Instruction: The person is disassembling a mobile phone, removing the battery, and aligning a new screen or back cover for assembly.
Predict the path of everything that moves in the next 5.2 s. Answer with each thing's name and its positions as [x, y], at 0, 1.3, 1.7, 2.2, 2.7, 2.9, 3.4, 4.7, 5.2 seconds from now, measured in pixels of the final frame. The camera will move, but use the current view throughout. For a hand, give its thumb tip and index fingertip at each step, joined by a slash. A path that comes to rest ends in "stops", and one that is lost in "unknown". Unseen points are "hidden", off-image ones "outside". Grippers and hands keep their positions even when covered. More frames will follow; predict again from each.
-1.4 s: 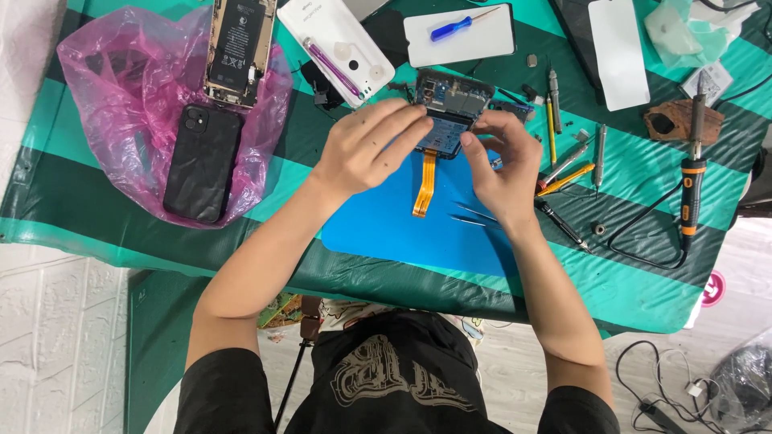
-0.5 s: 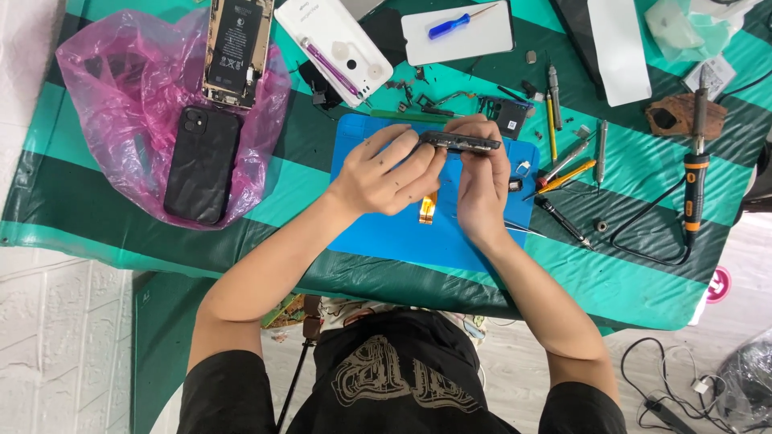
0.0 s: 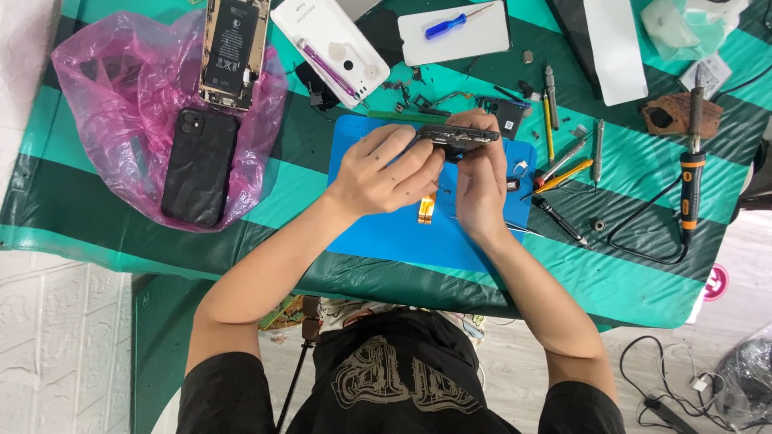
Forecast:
opened Samsung phone with orange flex cable: [457, 137] [444, 126] [442, 131] [444, 136] [438, 145] [435, 144] [433, 144] [436, 144] [441, 143]
left hand: [441, 168]/[440, 157] [424, 126]/[425, 95] [434, 139]/[423, 101] [434, 143]/[422, 111] [434, 149]/[421, 112] [428, 147]/[417, 116] [430, 149]/[416, 122] [427, 146]/[420, 122] [428, 142]/[425, 113]
right hand: [457, 165]/[457, 143] [456, 128]/[453, 106] [458, 137]/[492, 104] [459, 136]/[468, 130] [455, 143]/[466, 138] [450, 146]/[464, 140] [456, 143]/[464, 140] [450, 144]/[460, 135] [453, 138]/[464, 125]

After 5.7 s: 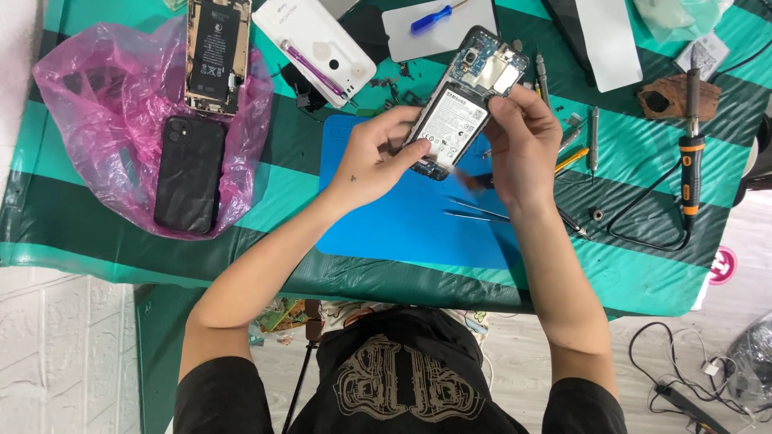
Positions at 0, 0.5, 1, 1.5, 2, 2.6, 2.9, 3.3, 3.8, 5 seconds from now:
opened Samsung phone with orange flex cable: [466, 102] [449, 82] [443, 86] [451, 105] [443, 102] [445, 107] [455, 116] [458, 121] [460, 125] [435, 122]
left hand: [430, 142]/[434, 117] [422, 132]/[422, 99] [426, 137]/[418, 110] [436, 150]/[418, 137] [433, 147]/[412, 133] [431, 150]/[411, 137] [431, 152]/[413, 143] [431, 152]/[413, 147] [437, 153]/[421, 149] [427, 146]/[422, 103]
right hand: [493, 104]/[497, 91] [450, 134]/[476, 76] [449, 141]/[472, 79] [457, 130]/[467, 122] [460, 130]/[469, 129] [458, 136]/[470, 136] [481, 125]/[494, 106] [497, 135]/[502, 114] [482, 129]/[495, 112] [454, 131]/[460, 125]

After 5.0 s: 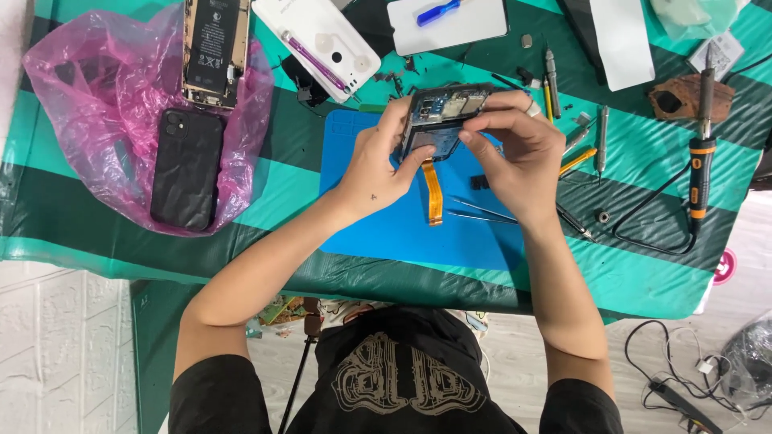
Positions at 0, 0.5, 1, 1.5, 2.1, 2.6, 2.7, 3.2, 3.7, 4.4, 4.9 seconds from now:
opened Samsung phone with orange flex cable: [442, 121] [442, 129] [438, 146] [444, 150] [450, 149] [443, 149] [442, 146] [440, 142] [434, 112] [429, 112] [437, 126]
left hand: [432, 145]/[429, 100] [437, 150]/[431, 121] [441, 157]/[436, 139] [443, 159]/[445, 144] [441, 159]/[448, 146] [439, 156]/[443, 139] [439, 153]/[443, 134] [437, 149]/[440, 124] [430, 133]/[411, 76] [425, 129]/[404, 67] [430, 138]/[426, 85]
right hand: [461, 130]/[467, 124] [463, 142]/[468, 137] [455, 151]/[503, 131] [457, 149]/[504, 127] [461, 148]/[497, 118] [459, 154]/[467, 139] [460, 152]/[467, 140] [461, 148]/[467, 138] [479, 120]/[486, 94] [446, 144]/[453, 143] [450, 135]/[456, 133]

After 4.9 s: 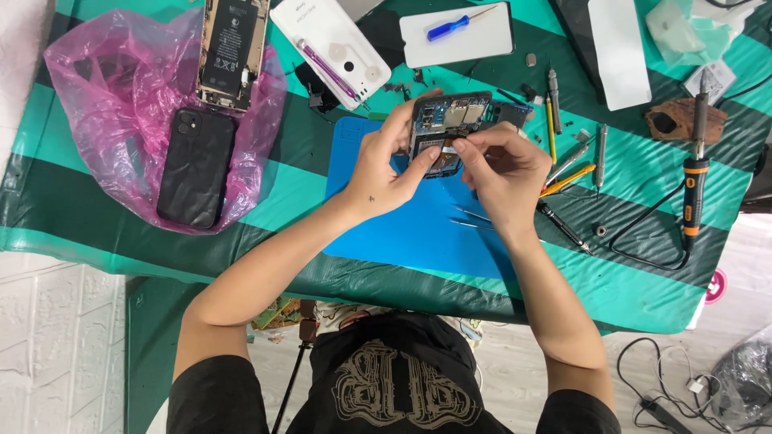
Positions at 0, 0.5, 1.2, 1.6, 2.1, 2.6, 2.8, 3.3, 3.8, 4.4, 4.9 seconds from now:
opened Samsung phone with orange flex cable: [446, 133] [436, 140] [438, 154] [438, 158] [433, 153] [454, 144] [487, 120] [491, 114] [498, 102] [481, 110] [493, 139]
left hand: [439, 144]/[438, 92] [437, 149]/[437, 118] [442, 155]/[441, 138] [441, 157]/[439, 142] [432, 151]/[430, 134] [440, 157]/[439, 108] [435, 152]/[440, 95] [441, 146]/[446, 101] [434, 154]/[432, 81] [450, 170]/[448, 115] [460, 182]/[480, 187]
right hand: [458, 142]/[464, 140] [443, 148]/[459, 151] [450, 153]/[467, 159] [446, 159]/[466, 165] [448, 161]/[467, 168] [469, 141]/[473, 140] [509, 125]/[507, 122] [524, 106]/[513, 111] [521, 112]/[509, 110] [499, 114]/[480, 99] [536, 116]/[452, 125]

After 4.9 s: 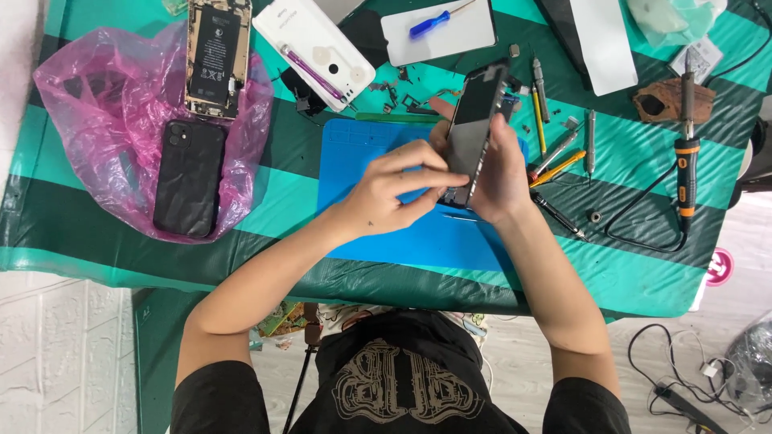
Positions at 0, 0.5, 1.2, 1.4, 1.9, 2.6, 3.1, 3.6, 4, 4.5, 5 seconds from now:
opened Samsung phone with orange flex cable: [475, 133] [490, 136] [486, 138] [486, 138] [484, 138] [413, 182] [407, 184] stops
white phone back cover: [315, 48] [315, 48] [315, 48] [315, 48] [315, 48] [315, 43] [300, 25] [276, 11] [272, 4] stops
purple screwdriver: [314, 72] [314, 72] [314, 72] [314, 72] [314, 72] [327, 83] [279, 35] [252, 22] [248, 17] stops
black screen panel: [363, 36] [363, 36] [363, 36] [363, 36] [363, 36] [363, 36] [363, 36] [363, 36] [363, 36] [330, 64] [338, 68]
left hand: [446, 177]/[465, 181] [464, 206]/[466, 191] [458, 188]/[459, 191] [451, 185]/[456, 191] [450, 188]/[455, 188] [369, 92]/[340, 61] [330, 71]/[325, 80] [267, 45]/[259, 52] [330, 102]/[293, 62] [333, 112]/[288, 69] [317, 68]/[313, 73]
right hand: [516, 108]/[437, 122] [529, 118]/[443, 89] [520, 124]/[445, 89] [520, 122]/[449, 88] [516, 117]/[437, 113] [430, 148]/[431, 139] [426, 160]/[426, 135] [424, 157]/[428, 139] stops

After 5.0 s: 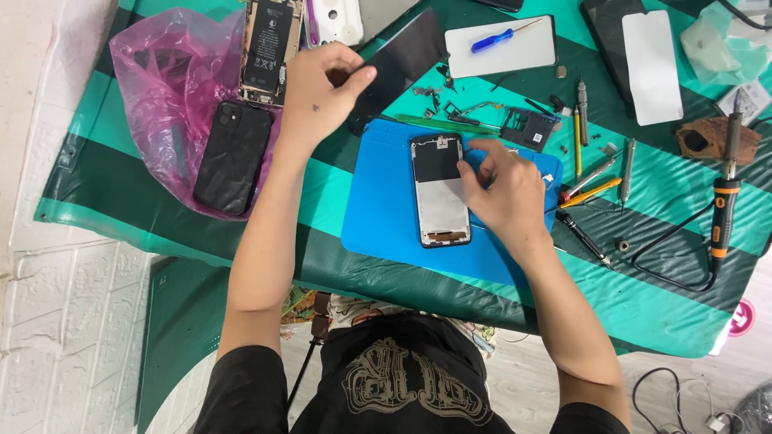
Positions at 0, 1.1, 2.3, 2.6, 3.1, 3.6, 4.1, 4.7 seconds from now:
black screen panel: [396, 70] [506, 157] [337, 8] [345, 10] [407, 30] [469, 53] [496, 62] [505, 73]
white phone-shaped backing sheet: [501, 47] [501, 47] [489, 37] [509, 50] [537, 65] [575, 74] [554, 97] [551, 96]
small blue screwdriver: [495, 40] [495, 40] [503, 23] [495, 30] [476, 45] hidden hidden hidden
left hand: [370, 68]/[365, 72] [453, 150]/[469, 144] [349, 47]/[342, 42] [355, 49]/[347, 45] [397, 73]/[395, 56] [434, 106]/[440, 73] [450, 131]/[460, 84] [451, 127]/[470, 89]
right hand: [465, 164]/[470, 148] [546, 138]/[538, 148] [531, 52]/[522, 10] [540, 48]/[539, 52] [562, 99]/[560, 102] [543, 136]/[564, 101] [542, 126]/[544, 113] [544, 129]/[550, 116]

